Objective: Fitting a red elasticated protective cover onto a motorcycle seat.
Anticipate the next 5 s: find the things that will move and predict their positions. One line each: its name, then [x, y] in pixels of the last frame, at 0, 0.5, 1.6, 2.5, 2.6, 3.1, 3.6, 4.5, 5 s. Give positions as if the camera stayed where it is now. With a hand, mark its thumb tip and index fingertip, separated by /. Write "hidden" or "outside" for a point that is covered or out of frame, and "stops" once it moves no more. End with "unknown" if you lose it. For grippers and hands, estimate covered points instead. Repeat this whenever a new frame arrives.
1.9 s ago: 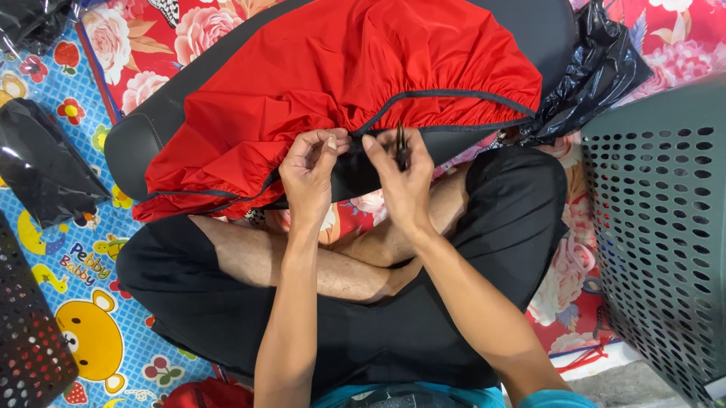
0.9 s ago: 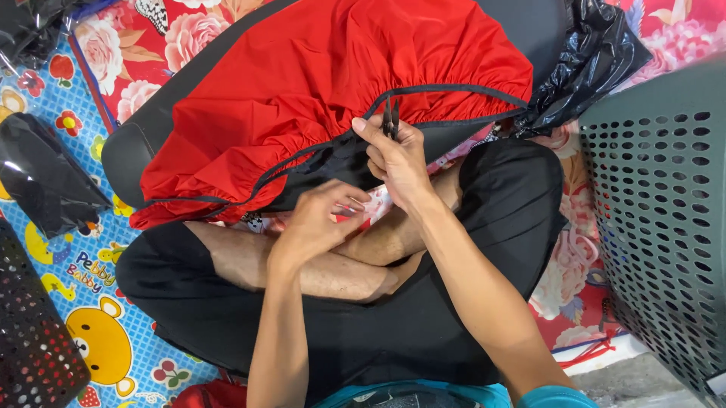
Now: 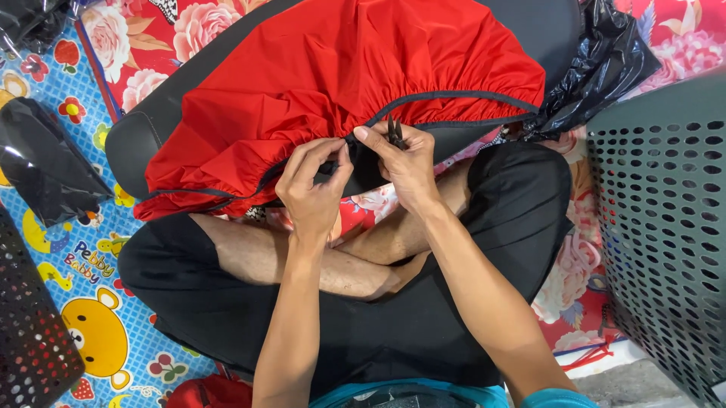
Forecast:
red elasticated seat cover: [340, 70] [340, 72] [324, 82] [322, 84] [323, 85] [322, 84] [319, 84] [331, 87] [336, 90]
black thread snips: [395, 134] [393, 135] [363, 165] [363, 159] [363, 160] [362, 160] [362, 160] [401, 133] [401, 139]
left hand: [340, 144]/[343, 139] [341, 148]/[341, 142] [349, 147]/[344, 139] [350, 151]/[347, 144] [351, 152]/[348, 144] [351, 153]/[347, 146] [348, 153]/[345, 147] [364, 221]/[361, 222] [359, 206]/[361, 197]
right hand: [361, 131]/[365, 134] [360, 131]/[366, 132] [368, 165]/[359, 144] [370, 158]/[360, 141] [371, 157]/[360, 142] [370, 156]/[360, 144] [370, 156]/[361, 143] [376, 123]/[392, 148] [378, 130]/[385, 153]

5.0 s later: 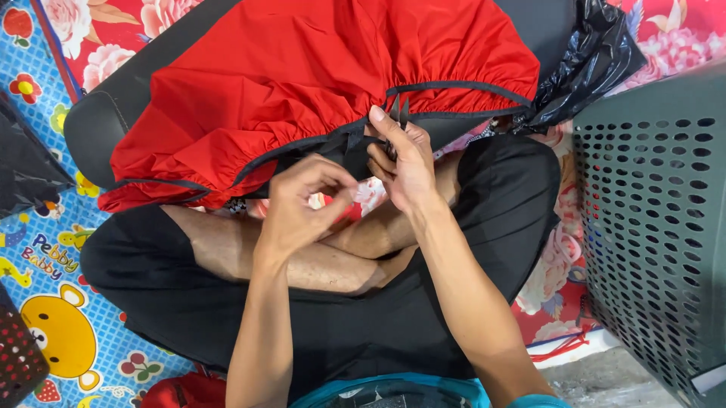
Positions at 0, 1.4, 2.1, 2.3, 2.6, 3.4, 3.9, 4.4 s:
black thread snips: [397, 119] [395, 126] [395, 131] stops
left hand: [352, 189]/[354, 180] [334, 139]/[333, 133] [341, 150]/[337, 138] [340, 149]/[337, 139] [334, 151]/[332, 142] [332, 148]/[329, 138] [335, 145]/[331, 137] [336, 144]/[332, 135]
right hand: [373, 109]/[380, 133] [355, 141]/[366, 131] stops

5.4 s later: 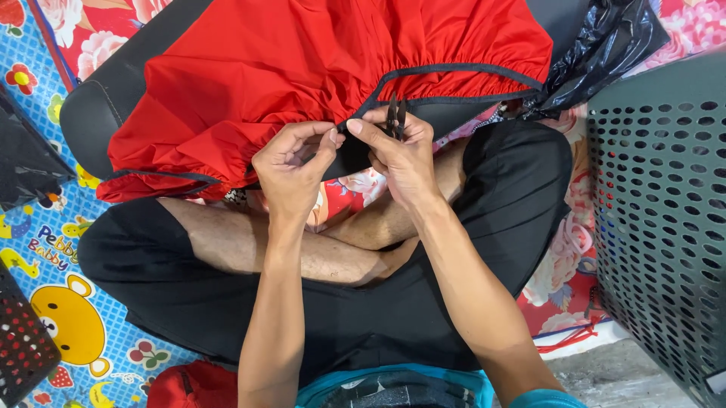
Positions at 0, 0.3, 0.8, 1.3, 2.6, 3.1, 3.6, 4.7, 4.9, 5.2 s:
red elasticated seat cover: [329, 57] [330, 55] [329, 54] [328, 54] [317, 52] stops
black thread snips: [396, 119] [395, 119] [393, 121] [395, 120] [351, 144] [352, 147] [362, 142] [355, 146] stops
right hand: [353, 127]/[363, 120] [351, 128]/[362, 120] [350, 128]/[361, 120] [351, 126]/[361, 116] [358, 143]/[347, 133] [361, 138]/[339, 121] [370, 134]/[349, 114] [363, 140]/[347, 145] stops

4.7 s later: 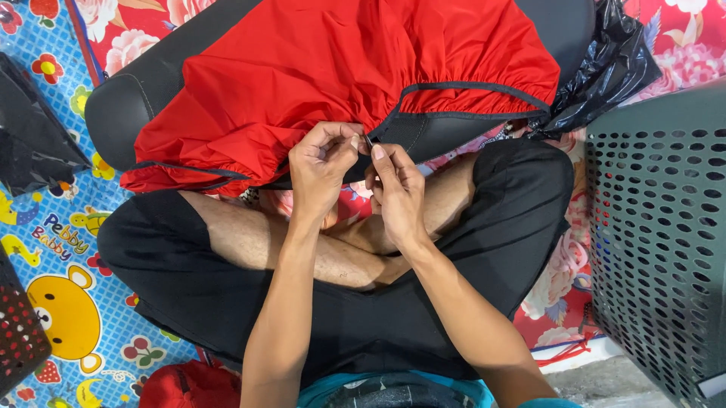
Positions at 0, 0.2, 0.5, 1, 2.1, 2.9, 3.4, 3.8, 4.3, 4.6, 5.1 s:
red elasticated seat cover: [344, 66] [344, 67] [344, 66] [344, 65] [345, 62] [344, 64] [354, 61] [375, 62] [378, 67] stops
black thread snips: [372, 153] [373, 152] [372, 152] [371, 151] [372, 147] [371, 147] [411, 129] [418, 119] [421, 123] stops
left hand: [360, 145]/[359, 135] [359, 145]/[357, 135] [357, 145]/[357, 135] [356, 144]/[357, 135] [355, 143]/[355, 135] [354, 143]/[355, 137] [356, 142]/[357, 137] [354, 213]/[354, 227] [366, 218]/[353, 209] [376, 219]/[359, 197] [381, 220]/[376, 212]
right hand: [380, 148]/[364, 152] [379, 149]/[364, 151] [377, 148]/[364, 149] [375, 148]/[363, 149] [374, 148]/[362, 149] [372, 147]/[362, 150] [383, 127]/[390, 130] [394, 121]/[400, 132] [396, 124]/[399, 128] [400, 121]/[402, 126] [403, 125]/[405, 131]

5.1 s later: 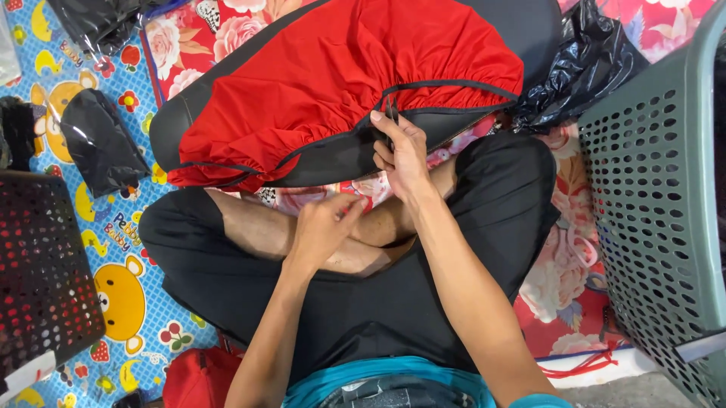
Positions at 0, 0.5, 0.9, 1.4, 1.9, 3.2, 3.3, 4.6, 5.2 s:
red elasticated seat cover: [349, 70] [344, 68] [338, 74] [334, 83] [335, 83] [336, 88] stops
black thread snips: [392, 114] [399, 112] [395, 127] [354, 130] [356, 130] [354, 134] stops
left hand: [362, 204]/[361, 200] [341, 127]/[340, 140] [340, 130]/[332, 127] [341, 130]/[332, 128] [343, 129]/[332, 128] [340, 132]/[330, 130] stops
right hand: [372, 115]/[376, 122] [374, 116]/[380, 117] [374, 117]/[380, 105] [350, 133]/[346, 118] [352, 133]/[347, 118] [350, 137]/[345, 122] [350, 138]/[345, 123] stops

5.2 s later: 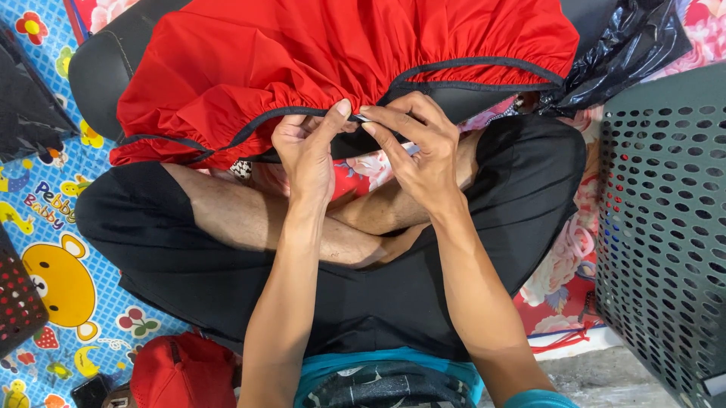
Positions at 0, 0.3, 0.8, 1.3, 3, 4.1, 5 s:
red elasticated seat cover: [340, 45] [339, 45] [339, 42] [346, 26] [371, 37] [382, 24] [370, 44]
black thread snips: [366, 119] [371, 117] [378, 135] [399, 116] [467, 84] [449, 92] [428, 120]
left hand: [345, 109]/[335, 104] [342, 108]/[333, 104] [334, 102]/[326, 102] [350, 124]/[328, 101] unknown
right hand: [364, 119]/[357, 109] [367, 118]/[363, 106] [362, 142]/[362, 122] [384, 120]/[387, 99] [408, 96]/[443, 106] [392, 114]/[436, 110] [378, 112]/[421, 136]

